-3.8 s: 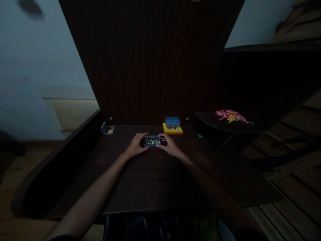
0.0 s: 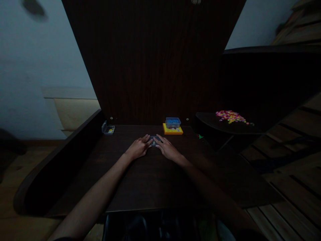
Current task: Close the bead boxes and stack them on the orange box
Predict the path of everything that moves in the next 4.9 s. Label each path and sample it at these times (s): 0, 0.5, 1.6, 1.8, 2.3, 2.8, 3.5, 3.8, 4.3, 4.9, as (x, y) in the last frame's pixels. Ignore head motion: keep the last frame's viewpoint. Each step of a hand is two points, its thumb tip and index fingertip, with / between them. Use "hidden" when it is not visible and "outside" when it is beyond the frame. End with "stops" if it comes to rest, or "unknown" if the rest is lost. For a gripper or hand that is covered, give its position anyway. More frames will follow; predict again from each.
clear plastic box of pale beads: (153, 141) (154, 142) (157, 143) (156, 142) (166, 129) (174, 119) stops
small clear plastic box of yellow beads: (109, 129) (109, 129) (109, 129) (109, 129) (109, 129) (109, 129) (110, 129) (109, 129) (109, 129) (120, 130)
left hand: (150, 146)/(154, 141) (150, 147)/(153, 141) (153, 149)/(154, 139) (153, 149)/(153, 136) (143, 141)/(141, 129) (124, 136)/(119, 130) (121, 135)/(117, 130) (122, 136)/(118, 130) (119, 137)/(118, 130) (118, 139)/(122, 132)
right hand: (157, 146)/(152, 139) (157, 146)/(152, 139) (157, 148)/(157, 134) (158, 147)/(159, 133) (168, 135)/(170, 125) (176, 122)/(178, 114) (177, 122)/(176, 116) (177, 122)/(176, 116) (175, 128)/(174, 122) (163, 146)/(160, 140)

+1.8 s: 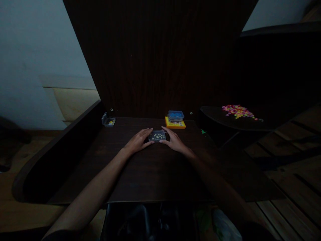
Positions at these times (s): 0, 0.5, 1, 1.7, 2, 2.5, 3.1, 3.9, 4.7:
clear plastic box of pale beads: (157, 136) (167, 122) (177, 113) stops
small clear plastic box of yellow beads: (109, 122) (109, 122) (109, 122) (109, 121) (109, 121) (109, 121) (120, 122) (158, 137) (159, 140)
left hand: (154, 142)/(154, 129) (144, 134)/(142, 122) (125, 128)/(119, 122) (122, 128)/(118, 122) (122, 128)/(118, 122) (119, 129)/(118, 122) (119, 131)/(122, 124) (152, 141)/(158, 136) (155, 145)/(158, 130)
right hand: (160, 141)/(160, 126) (170, 129)/(172, 118) (179, 116)/(181, 107) (180, 115)/(179, 110) (179, 115)/(179, 109) (177, 121)/(177, 115) (164, 139)/(162, 134) (160, 146)/(164, 126) (161, 145)/(160, 136)

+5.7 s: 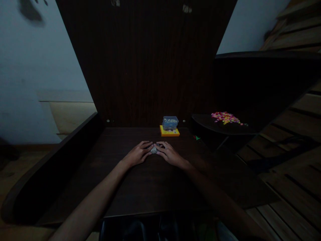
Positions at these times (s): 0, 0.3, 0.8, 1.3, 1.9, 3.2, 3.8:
small clear plastic box of yellow beads: (154, 149) (154, 149) (156, 148) (171, 118) stops
left hand: (151, 154)/(156, 147) (151, 154)/(156, 147) (152, 153)/(154, 142) (151, 153)/(152, 143) (150, 152)/(153, 142) (142, 235)/(146, 222) outside/(134, 232)
right hand: (157, 153)/(152, 146) (157, 153)/(152, 147) (159, 151)/(155, 145) (173, 121)/(171, 118) (174, 119)/(172, 116) (171, 148)/(165, 146) (170, 149)/(168, 147)

